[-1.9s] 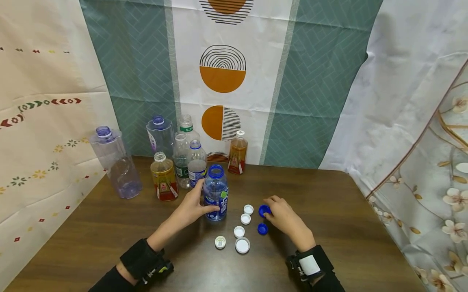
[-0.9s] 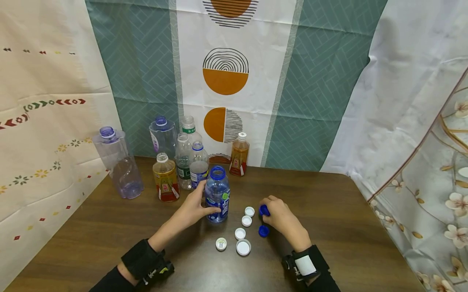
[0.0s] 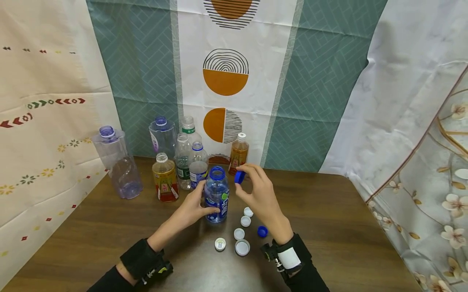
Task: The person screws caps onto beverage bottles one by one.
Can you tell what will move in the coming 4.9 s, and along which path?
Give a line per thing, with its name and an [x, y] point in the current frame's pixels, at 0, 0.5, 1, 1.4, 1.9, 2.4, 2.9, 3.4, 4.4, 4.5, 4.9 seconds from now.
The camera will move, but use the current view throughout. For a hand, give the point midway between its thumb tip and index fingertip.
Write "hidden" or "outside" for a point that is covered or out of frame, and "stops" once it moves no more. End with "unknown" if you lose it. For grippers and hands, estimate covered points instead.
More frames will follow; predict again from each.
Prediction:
wide blue bottle cap: [240, 177] [224, 168] [218, 169] [217, 171] stops
right hand: [235, 177] [219, 168] [214, 171] [212, 174] [211, 175] [214, 175] [209, 175] stops

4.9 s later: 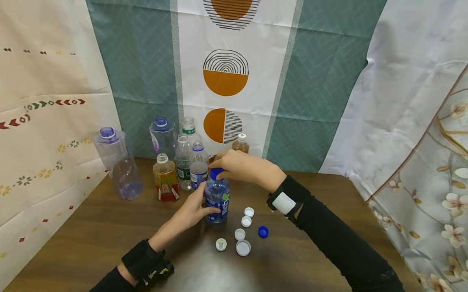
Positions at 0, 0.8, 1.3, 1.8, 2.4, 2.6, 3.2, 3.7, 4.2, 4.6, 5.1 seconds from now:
blue-labelled plastic bottle: [217, 200] [217, 200] [217, 200] [217, 199] [217, 199] [217, 199] [219, 200] [221, 200] [246, 176] [262, 162] [264, 164]
wide blue bottle cap: [216, 174] [215, 174] [217, 173] [217, 172] [218, 172] [218, 172] [220, 172] [222, 173] [248, 148] [266, 136] [269, 140]
right hand: [210, 174] [211, 176] [212, 174] [224, 181] [248, 207] [254, 210] [265, 212] [272, 211] stops

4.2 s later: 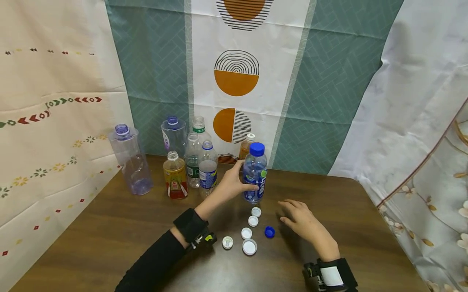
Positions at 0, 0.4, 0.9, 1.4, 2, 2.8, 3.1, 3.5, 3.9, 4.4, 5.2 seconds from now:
blue-labelled plastic bottle: [254, 176] [271, 162] [273, 164] stops
wide blue bottle cap: [257, 148] [275, 136] [278, 140] stops
left hand: [251, 174] [268, 159] [269, 161] [271, 163] [266, 174] [238, 190] [206, 193] [168, 188] [166, 175] [171, 172] [175, 173]
right hand: [279, 211] [279, 210] [278, 212] [278, 211] [277, 212] [275, 215] [274, 216] [270, 217] stops

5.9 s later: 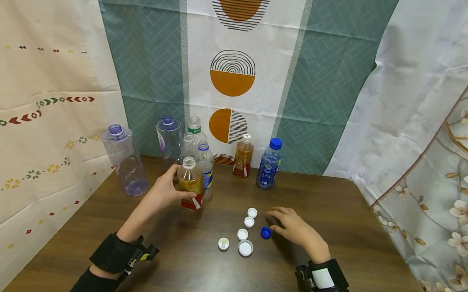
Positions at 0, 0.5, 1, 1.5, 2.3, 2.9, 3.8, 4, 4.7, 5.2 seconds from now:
tea bottle with amber and red label: [191, 185] [205, 193] [215, 202] stops
small white cap with printed mark: [224, 243] [224, 243] [224, 243] [224, 243] [224, 243] [222, 247] [225, 249] [225, 249] [223, 196] [216, 178]
left hand: [188, 182] [203, 190] [213, 197] stops
right hand: [268, 221] [266, 222] [265, 223] [265, 224] [238, 236] [217, 252] [223, 255] [221, 256] [217, 198] [211, 180]

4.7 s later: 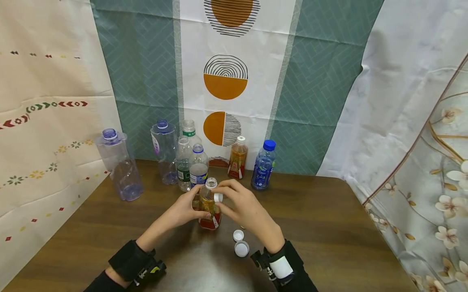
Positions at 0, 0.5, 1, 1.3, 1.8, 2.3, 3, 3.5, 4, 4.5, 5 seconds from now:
small white cap with printed mark: [218, 197] [210, 179] [210, 179] [209, 179] [210, 181] [212, 180] [210, 182] stops
right hand: [212, 199] [206, 181] [207, 183] [207, 183] stops

